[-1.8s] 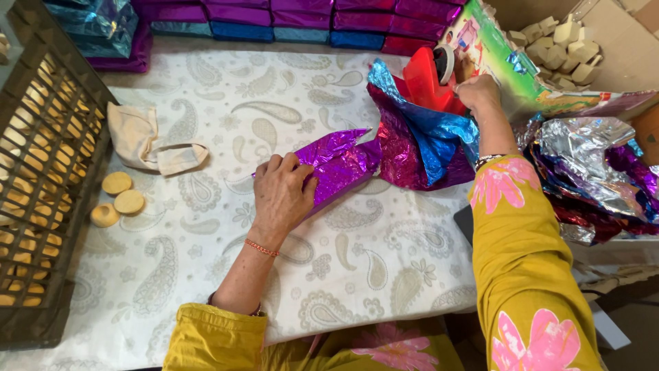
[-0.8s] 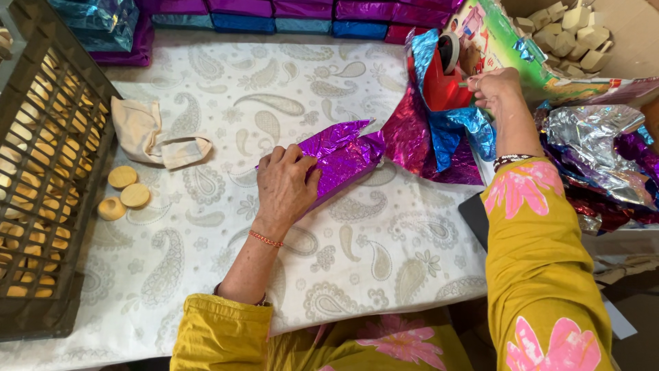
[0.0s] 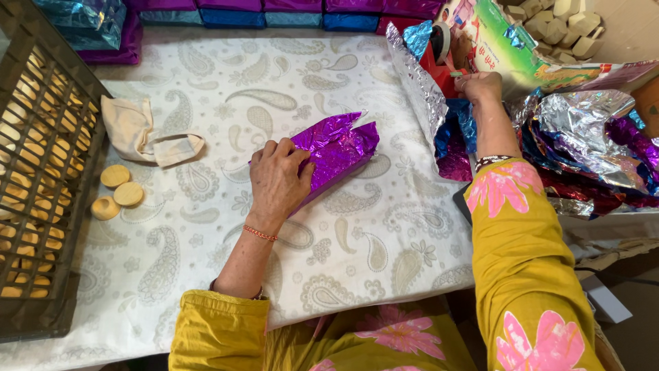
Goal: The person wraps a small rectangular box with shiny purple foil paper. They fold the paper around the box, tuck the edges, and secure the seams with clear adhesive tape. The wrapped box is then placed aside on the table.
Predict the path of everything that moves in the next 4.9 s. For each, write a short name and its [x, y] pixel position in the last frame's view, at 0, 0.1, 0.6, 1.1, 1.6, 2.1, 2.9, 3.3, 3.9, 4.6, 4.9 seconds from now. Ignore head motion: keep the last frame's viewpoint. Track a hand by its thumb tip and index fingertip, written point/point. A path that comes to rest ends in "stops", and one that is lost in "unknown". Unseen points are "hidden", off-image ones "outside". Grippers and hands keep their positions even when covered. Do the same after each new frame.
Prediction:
right hand: [458, 81]/[461, 80] [457, 81]/[460, 80] [454, 82]/[455, 83] [455, 84]/[457, 83] [456, 84]/[460, 86] [411, 71]/[409, 65] [329, 145]/[331, 145] [330, 151]/[340, 149] [316, 175]/[309, 150] [321, 180]/[315, 155] [320, 181]/[315, 155]

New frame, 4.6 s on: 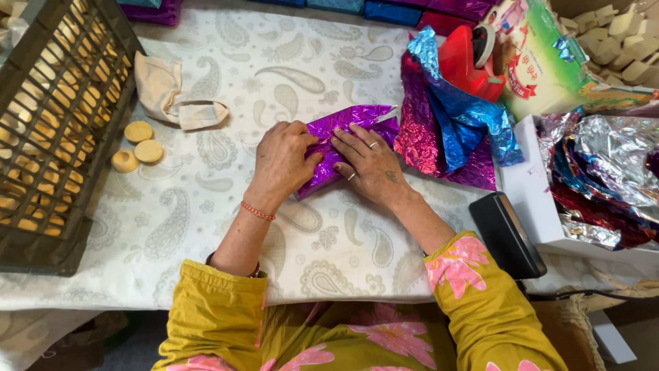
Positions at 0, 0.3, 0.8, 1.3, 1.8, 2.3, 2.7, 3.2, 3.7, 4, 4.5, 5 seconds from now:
right hand: [335, 167]/[333, 140] [334, 167]/[333, 140] [485, 63]/[485, 63] [491, 72]/[496, 77] [490, 73]/[492, 76] [500, 67]/[502, 68] [499, 83]/[501, 77] [500, 91]/[502, 84] [494, 85]/[494, 88] [493, 87]/[492, 92] [497, 95]/[499, 97] [415, 82]/[413, 82]

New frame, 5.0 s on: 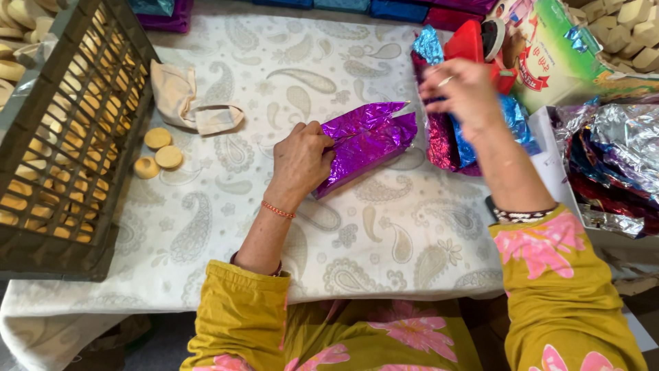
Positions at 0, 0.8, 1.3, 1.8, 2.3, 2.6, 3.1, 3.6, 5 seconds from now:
left hand: [331, 154]/[331, 148] [331, 156]/[330, 151] [333, 156]/[333, 148] [335, 154]/[333, 130] [355, 140]/[348, 134] [379, 170]/[370, 169] [355, 135]/[350, 115] [325, 124]/[323, 148] [342, 127]/[333, 115]
right hand: [431, 76]/[428, 76] [340, 141]/[350, 146] [346, 151]/[362, 157] [385, 126]/[386, 128] [344, 197]/[348, 190] [343, 205]/[340, 197] [381, 147]/[390, 163] [398, 127]/[393, 138] [384, 138]/[382, 118]

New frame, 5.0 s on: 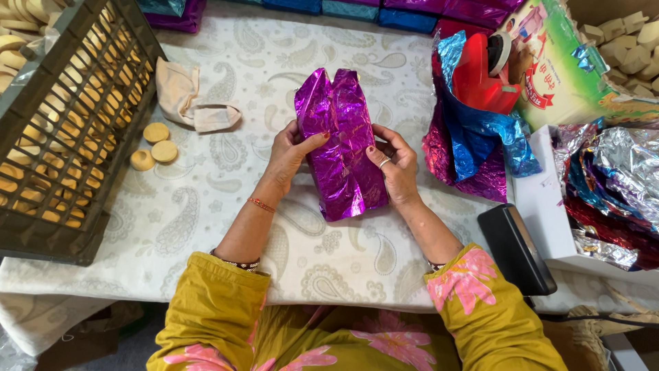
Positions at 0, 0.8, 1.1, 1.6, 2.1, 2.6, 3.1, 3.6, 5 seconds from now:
box wrapped in purple foil: [341, 147] [332, 127] [334, 128] [330, 146] [331, 150] [329, 147] [331, 150] [329, 146] [338, 153]
left hand: [327, 135]/[322, 122] [307, 122]/[286, 111] [323, 138]/[271, 103] [346, 158]/[343, 129] [355, 176]/[354, 158] [359, 180]/[355, 159] [356, 174]/[343, 144] [303, 125]/[303, 107] [320, 137]/[308, 118]
right hand: [369, 149]/[370, 128] [372, 144]/[372, 128] [376, 140]/[376, 128] [373, 145]/[374, 134] [385, 137]/[381, 138] [381, 146]/[379, 143] [387, 145]/[385, 141] [347, 176]/[351, 154] [342, 180]/[356, 181]

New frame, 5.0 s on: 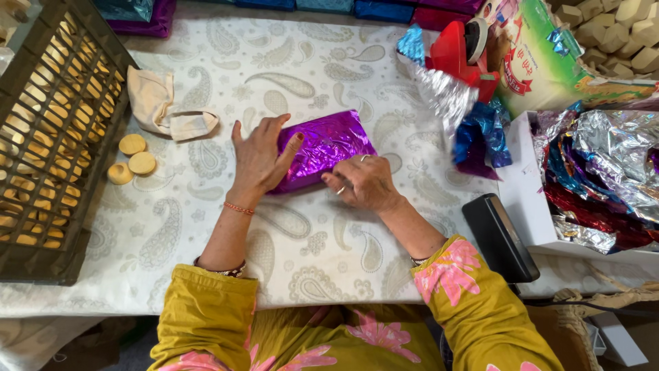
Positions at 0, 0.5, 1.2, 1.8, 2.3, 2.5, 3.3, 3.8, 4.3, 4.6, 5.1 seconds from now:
box wrapped in purple foil: [319, 150] [328, 162] [339, 146] [343, 143] [341, 145] stops
left hand: [299, 135]/[287, 116] [288, 159]/[285, 128] [344, 176]/[338, 142] [303, 137]/[305, 124] [339, 176]/[325, 129] [337, 176]/[326, 136] [328, 169]/[320, 140] stops
right hand: [324, 177]/[339, 178] [361, 135]/[356, 132] [381, 134]/[382, 126] [335, 179]/[333, 140] [350, 183]/[336, 139] [347, 168]/[342, 138] [515, 43]/[515, 34] [481, 62]/[480, 61] [487, 69]/[491, 73] [486, 70]/[486, 70] [492, 69]/[492, 67]

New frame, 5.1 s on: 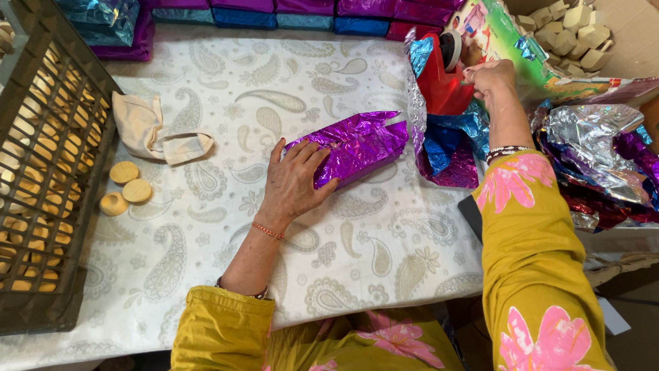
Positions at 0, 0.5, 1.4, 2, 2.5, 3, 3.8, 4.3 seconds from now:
left hand: [336, 184]/[326, 150] [335, 182]/[326, 150] [331, 185]/[324, 157] [315, 173]/[312, 147] [311, 174]/[313, 148] stops
right hand: [468, 73]/[468, 72] [469, 85]/[471, 83] [473, 87]/[478, 85] [349, 141]/[356, 135] [327, 159]/[330, 150] [326, 159]/[329, 153] [327, 160]/[335, 156] [344, 175]/[354, 169]

